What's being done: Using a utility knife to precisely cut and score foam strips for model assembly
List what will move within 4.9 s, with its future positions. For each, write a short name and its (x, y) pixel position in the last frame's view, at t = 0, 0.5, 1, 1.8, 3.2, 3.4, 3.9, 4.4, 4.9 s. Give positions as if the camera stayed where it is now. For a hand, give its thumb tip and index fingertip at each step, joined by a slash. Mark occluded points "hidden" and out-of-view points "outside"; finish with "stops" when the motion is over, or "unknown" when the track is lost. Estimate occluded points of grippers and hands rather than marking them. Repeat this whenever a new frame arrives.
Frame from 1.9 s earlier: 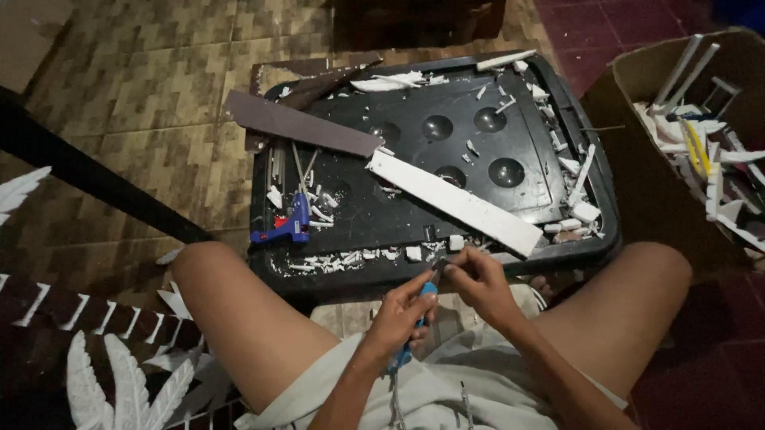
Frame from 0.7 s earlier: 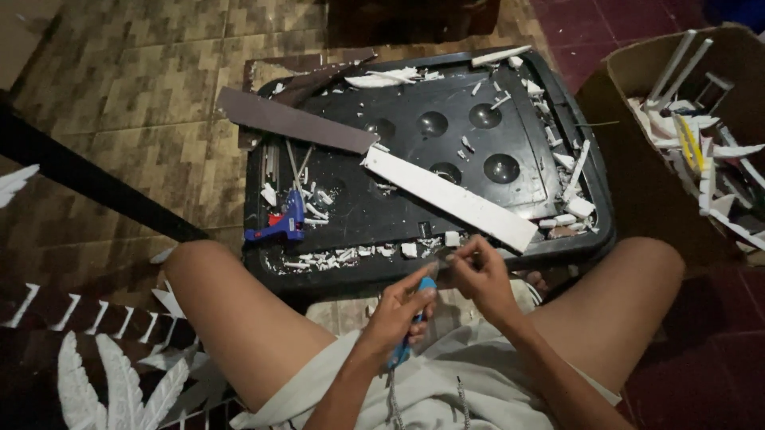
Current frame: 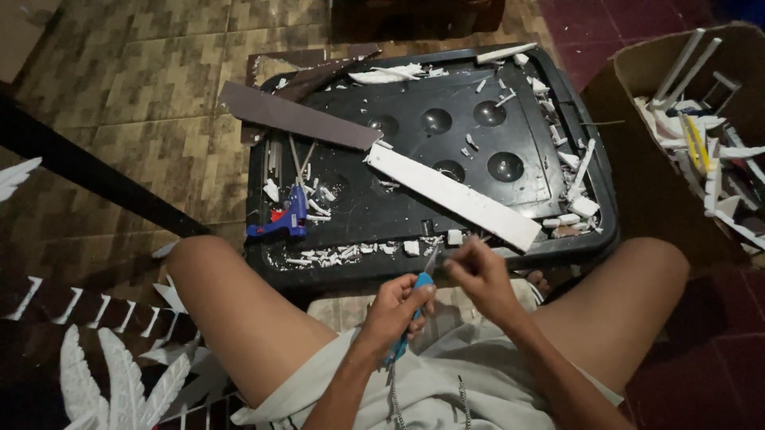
blue utility knife: (416, 300) (413, 299) (413, 299) (415, 303) (419, 305) (417, 304) (413, 287) stops
small dark sharpening block: hidden hidden hidden (437, 261) (447, 255) (478, 241) (438, 261) hidden hidden
left hand: (428, 290)/(430, 296) (427, 290)/(431, 300) (426, 292)/(432, 297) (428, 295)/(429, 307) (429, 296)/(429, 315) (428, 293)/(433, 305) (423, 288)/(422, 286) (419, 285)/(419, 281) (418, 283)/(419, 278)
right hand: (448, 267)/(456, 267) (446, 270)/(454, 270) (437, 279)/(451, 281) (440, 276)/(452, 273) (455, 282)/(459, 273) (479, 246)/(486, 245) (447, 283)/(443, 268) (446, 282)/(452, 275) (439, 286)/(438, 273)

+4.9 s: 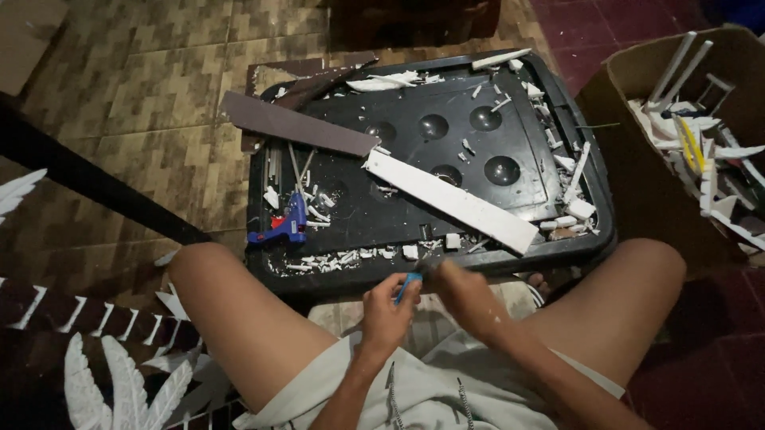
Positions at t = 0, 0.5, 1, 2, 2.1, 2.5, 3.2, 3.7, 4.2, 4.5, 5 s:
blue utility knife: (406, 287) (411, 287) (409, 297) (434, 321) (433, 322) (441, 320) (545, 283) (538, 279) (539, 277) (507, 272) (439, 229)
grooved brown and white foam strip: (451, 199) (451, 199) (451, 199) (451, 199) (451, 199) (451, 199) (461, 211) (463, 209) (461, 181) (432, 205) (417, 221)
left hand: (416, 285)/(417, 281) (417, 287)/(419, 287) (409, 279)/(415, 275) (348, 271)/(430, 268) (346, 272)/(430, 268) (343, 273)/(427, 269) (382, 182)/(389, 163) (399, 182)/(407, 154) (379, 179)/(389, 184) (360, 238)/(369, 231) (406, 240)/(404, 208)
right hand: (436, 289)/(435, 276) (463, 267)/(463, 259) (516, 227)/(521, 200) (450, 334)/(428, 328) (451, 336)/(432, 333) (457, 331)/(440, 331) (536, 292)/(521, 283) (531, 282)/(516, 278) (532, 283)/(516, 278) (503, 280)/(482, 288) (442, 243)/(445, 240)

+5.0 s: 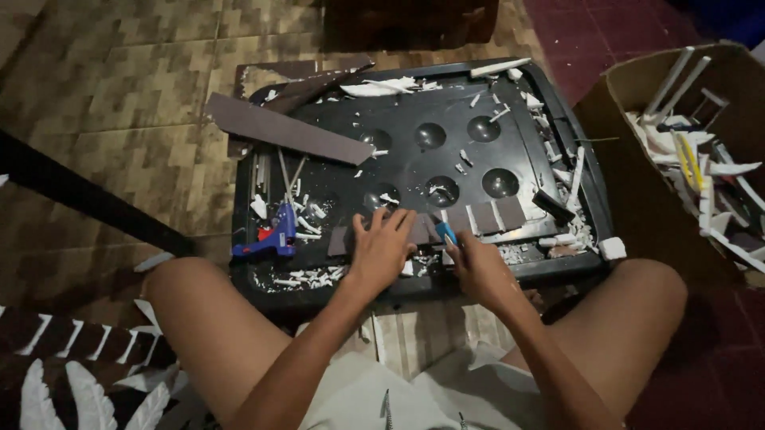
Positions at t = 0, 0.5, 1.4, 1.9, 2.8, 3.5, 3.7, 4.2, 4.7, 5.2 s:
blue utility knife: (448, 235) (448, 233) (441, 237) (444, 247) (444, 234) (444, 238) (445, 241) (446, 255) (446, 259) (446, 263)
right hand: (452, 250)/(454, 247) (452, 247)/(447, 225) (448, 256)/(444, 238) (453, 271)/(447, 248) (448, 256)/(447, 231) (453, 271)/(448, 235) (452, 266)/(446, 236) (451, 277)/(447, 254) (447, 276)/(447, 259) (448, 282)/(448, 263)

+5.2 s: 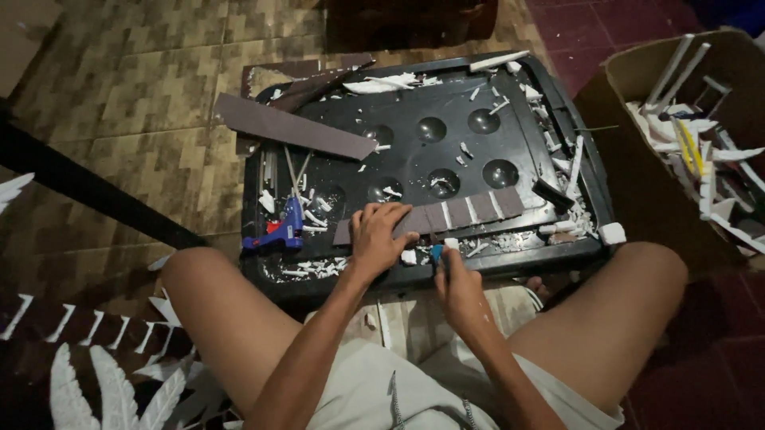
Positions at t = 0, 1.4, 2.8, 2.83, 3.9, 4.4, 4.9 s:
blue utility knife: (438, 256) (436, 235) (437, 250) (437, 252) (441, 261) (435, 228) (433, 226)
right hand: (439, 274)/(439, 256) (443, 255)/(441, 240) (437, 271)/(438, 249) (438, 271)/(439, 251) (443, 276)/(446, 260) (439, 243)/(439, 224) (438, 242)/(435, 231)

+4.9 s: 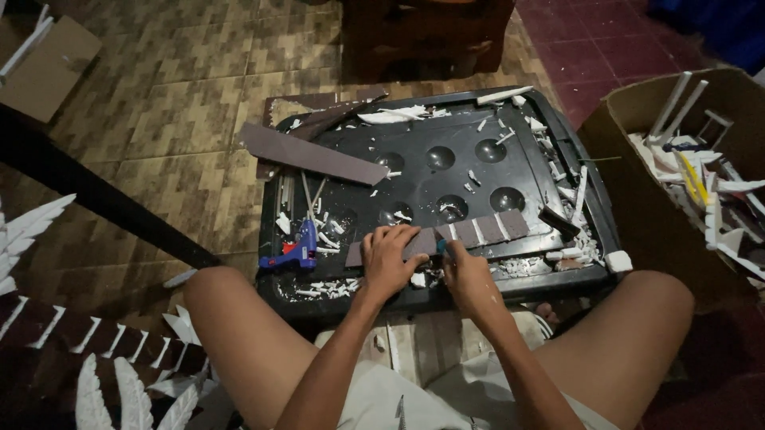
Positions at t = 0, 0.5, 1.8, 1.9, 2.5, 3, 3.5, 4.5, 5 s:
blue utility knife: (442, 247) (442, 247) (445, 254) (438, 255) (436, 253) (434, 247) (433, 241) (439, 254) (442, 263)
right hand: (447, 263)/(445, 252) (449, 261)/(447, 254) (450, 287)/(450, 255) (443, 288)/(441, 254) (436, 283)/(436, 252) (433, 267)/(430, 246) (435, 261)/(431, 245) (442, 279)/(436, 253) (447, 284)/(443, 258)

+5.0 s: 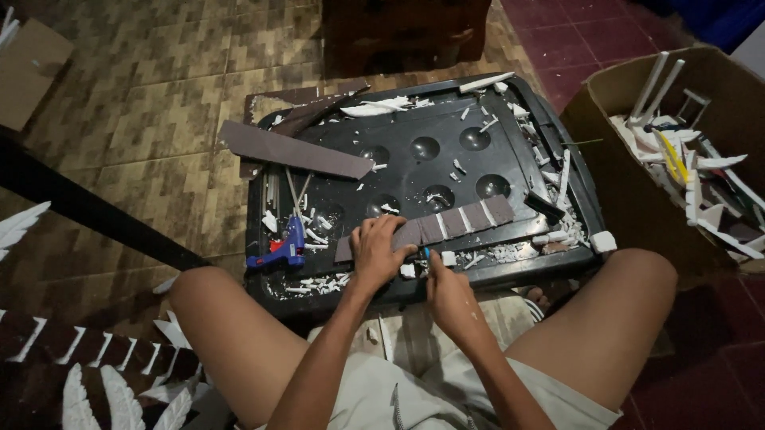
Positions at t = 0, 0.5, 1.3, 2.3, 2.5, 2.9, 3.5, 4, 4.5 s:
blue utility knife: (428, 256) (431, 263) (433, 243) (431, 244) (434, 247) (442, 256) (437, 268) (461, 245) (436, 247)
right hand: (433, 276)/(429, 251) (436, 292)/(436, 262) (444, 272)/(433, 242) (440, 265)/(432, 241) (445, 272)/(433, 245) (445, 278)/(439, 252) (448, 288)/(441, 259) (475, 260)/(471, 229) (449, 273)/(441, 240)

